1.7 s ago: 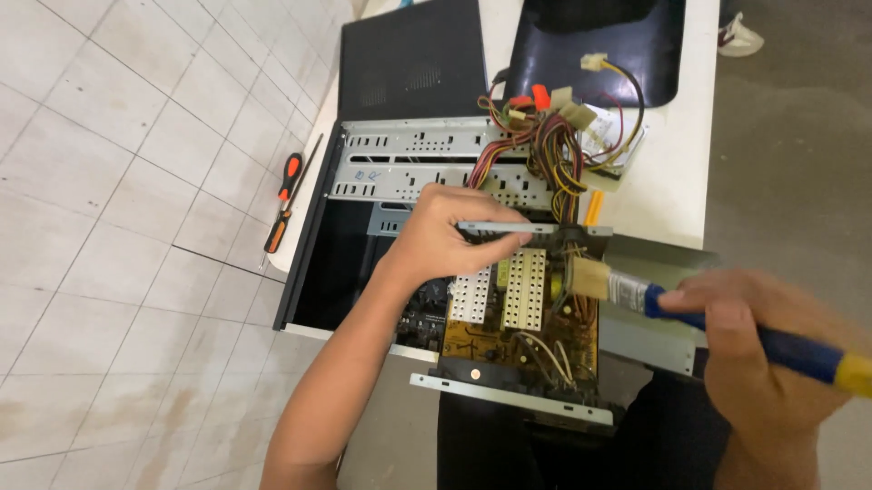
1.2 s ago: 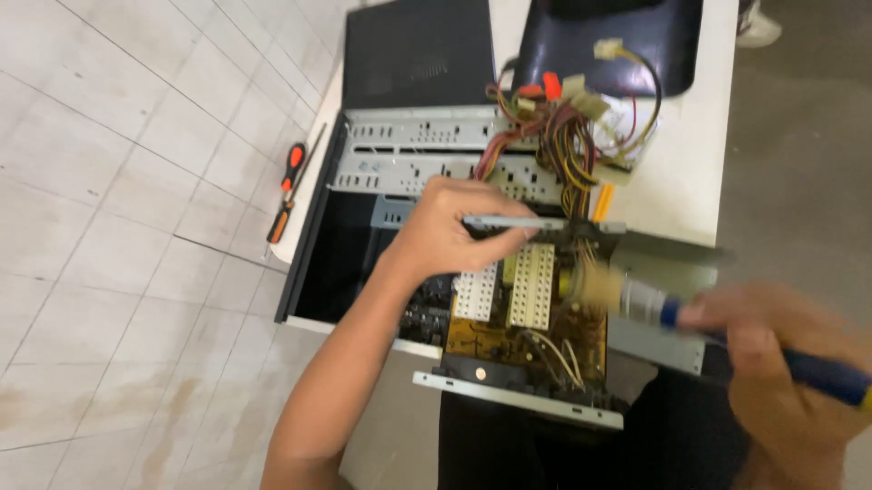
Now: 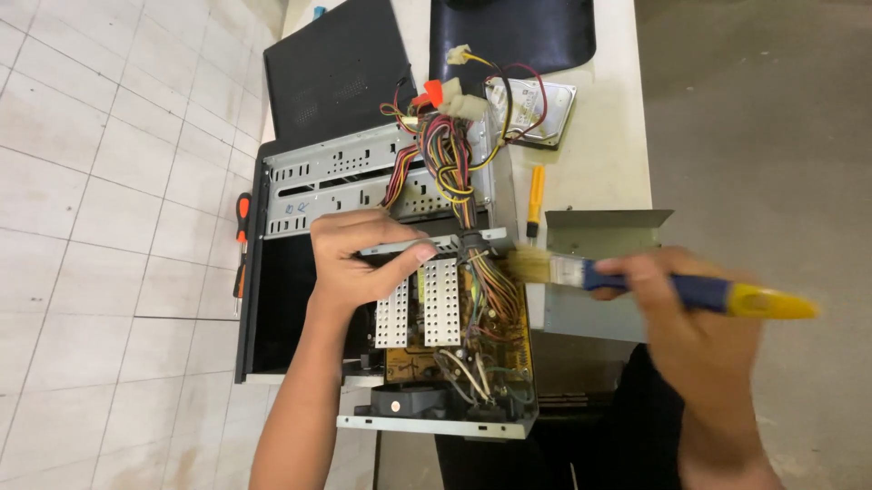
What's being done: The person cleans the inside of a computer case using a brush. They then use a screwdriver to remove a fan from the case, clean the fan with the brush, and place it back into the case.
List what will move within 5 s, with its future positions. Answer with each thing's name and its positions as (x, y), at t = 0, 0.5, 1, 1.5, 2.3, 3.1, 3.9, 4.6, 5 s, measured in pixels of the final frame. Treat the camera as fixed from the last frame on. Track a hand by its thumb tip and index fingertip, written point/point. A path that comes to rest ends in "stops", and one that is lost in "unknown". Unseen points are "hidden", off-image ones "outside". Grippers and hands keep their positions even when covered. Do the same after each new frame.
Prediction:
blue and yellow paintbrush: (661, 286) (654, 291) (656, 296) (634, 282) (676, 385) (594, 382) (584, 348) (544, 325) (437, 333)
left hand: (434, 243)/(426, 247) (438, 241)/(428, 247) (435, 245)/(426, 249) (435, 243)/(426, 248) (437, 243)/(427, 246) (437, 245)/(429, 247) (437, 244)/(428, 248) (413, 241)/(424, 251) (424, 247)/(423, 244)
right hand: (634, 256)/(604, 264) (618, 268)/(592, 269) (609, 283)/(602, 293) (592, 291)/(576, 282) (668, 392)/(612, 369) (546, 358)/(532, 352) (552, 301)/(540, 303) (518, 330)/(500, 304) (412, 350)/(417, 327)

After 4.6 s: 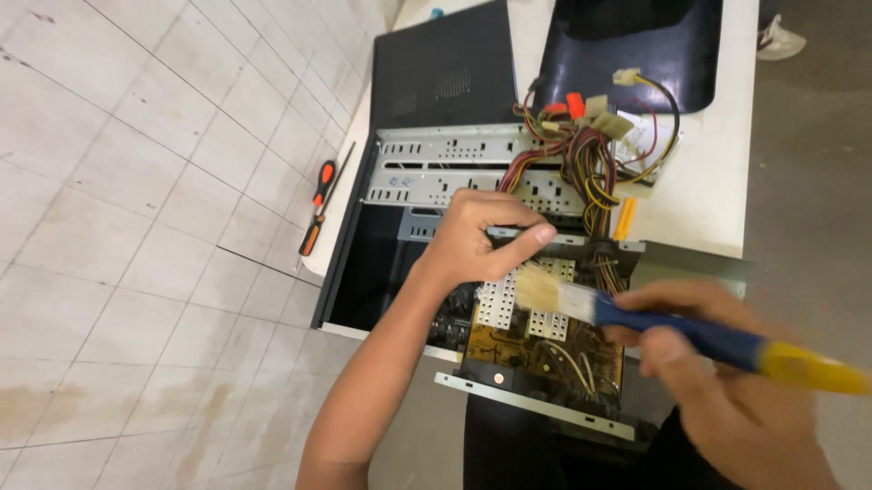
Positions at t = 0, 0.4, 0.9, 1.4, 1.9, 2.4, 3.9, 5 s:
blue and yellow paintbrush: (674, 331) (542, 339) (539, 358) (532, 350) (507, 309) (408, 341) (345, 285) (363, 288)
open power supply unit with cables: (548, 327) (543, 327) (548, 326) (549, 325) (536, 333) (538, 324) (509, 323) (511, 318)
left hand: (550, 228)/(547, 242) (556, 236)/(549, 235) (560, 238)/(548, 238) (561, 237)/(550, 238) (531, 228)/(548, 234) (530, 256)/(571, 244) (529, 241)/(516, 260) (529, 242)/(548, 241)
right hand: (650, 329)/(623, 305) (541, 323)/(542, 306) (525, 355)/(529, 344) (516, 358)/(524, 352) (605, 279)/(591, 278) (549, 319)/(534, 324) (436, 327)/(457, 333) (449, 344)/(464, 345)

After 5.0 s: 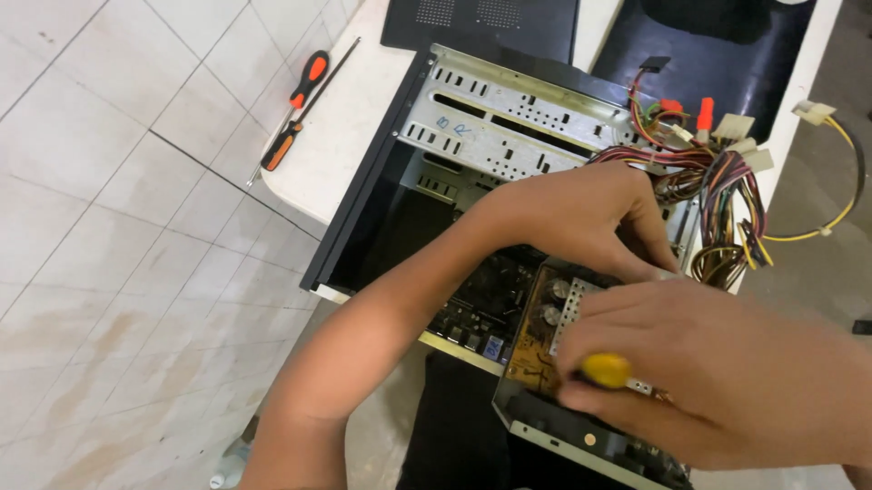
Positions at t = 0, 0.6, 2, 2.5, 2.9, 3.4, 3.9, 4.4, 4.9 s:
blue and yellow paintbrush: (589, 370) (592, 357) outside (725, 261) (729, 290) stops
open power supply unit with cables: (606, 361) (612, 370) (616, 377) (627, 376) (635, 378) (629, 378) (628, 384) (640, 433) (638, 444)
yellow-handled screwdriver: (712, 266) (712, 266) (712, 266) (712, 266) (712, 266) (694, 246) outside outside outside
left hand: (667, 284)/(675, 283) (664, 286)/(673, 284) (674, 304)/(687, 286) (636, 282)/(667, 265) (639, 280)/(678, 267) (624, 272)/(676, 271) (597, 273)/(666, 268) (534, 360)/(539, 343) (518, 476)/(555, 402)
right hand: (570, 403)/(576, 399) (563, 382)/(546, 374) outside (681, 276)/(680, 258) (667, 249)/(658, 230) (671, 222)/(666, 219) outside outside outside

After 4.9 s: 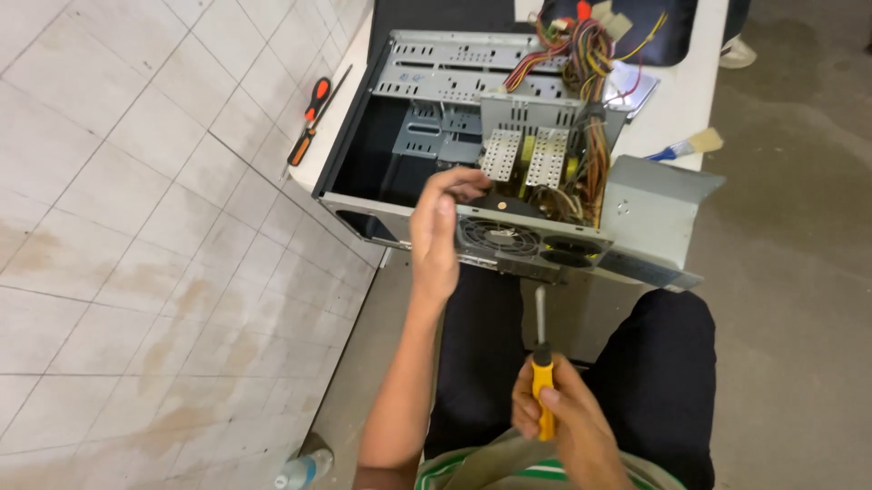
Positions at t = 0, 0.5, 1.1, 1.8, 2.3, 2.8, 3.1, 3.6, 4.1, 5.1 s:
yellow-handled screwdriver: (542, 367) (528, 343) (529, 343) (534, 341) (552, 340) (543, 347) (535, 342) (532, 343) (548, 352) (538, 346)
left hand: (447, 198)/(482, 177) (468, 209)/(498, 204) (475, 209)/(496, 205) (476, 210)/(496, 204) (480, 209)/(498, 204) (476, 209)/(498, 203) (476, 209)/(496, 204) (478, 209)/(498, 204) (479, 208)/(497, 206) (528, 260)/(552, 272)
right hand: (543, 385)/(524, 376) (535, 332)/(518, 371) (539, 330)/(522, 368) (541, 329)/(526, 366) (563, 334)/(546, 351) (551, 345)/(521, 356) (551, 330)/(516, 349) (550, 318)/(516, 341) (564, 317)/(525, 334) (552, 320)/(530, 357)

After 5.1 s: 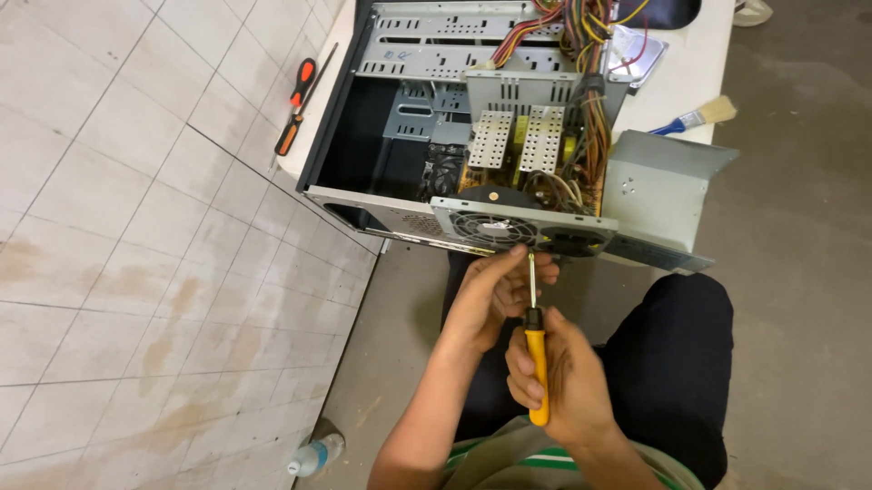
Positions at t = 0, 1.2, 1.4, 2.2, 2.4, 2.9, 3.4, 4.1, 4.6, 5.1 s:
yellow-handled screwdriver: (535, 338) (560, 356) (575, 358) (511, 367) (473, 332) (443, 304) (453, 300) (461, 310) (458, 302) (452, 309)
left hand: (523, 248)/(549, 259) (514, 259)/(527, 280) (514, 331)/(507, 354) (421, 306)/(418, 349) (325, 269)/(361, 284) (443, 154)/(492, 185) (445, 161)/(495, 182) (447, 166)/(497, 181) stops
right hand: (550, 310)/(527, 349) (552, 340)/(541, 346) (539, 346)/(533, 331) (500, 357)/(486, 372) (484, 315)/(444, 330) (453, 276)/(425, 311) (461, 274)/(441, 308) (471, 285)/(485, 316) (466, 276)/(480, 313) (454, 272)/(430, 295)

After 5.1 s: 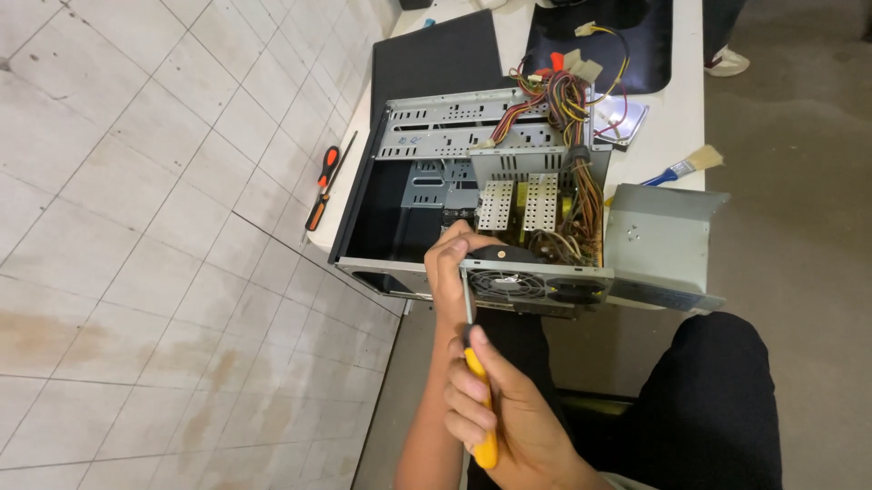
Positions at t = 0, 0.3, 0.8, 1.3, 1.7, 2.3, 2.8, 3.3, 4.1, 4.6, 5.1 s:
right hand: (474, 329)/(454, 353) (478, 347)/(453, 362) (482, 335)/(451, 359) (482, 351)/(456, 371) (484, 348)/(466, 379) (487, 343)/(482, 371) (494, 341)/(464, 358) (488, 340)/(472, 363) (485, 339)/(470, 352) (475, 330)/(464, 347) (474, 324)/(458, 342)

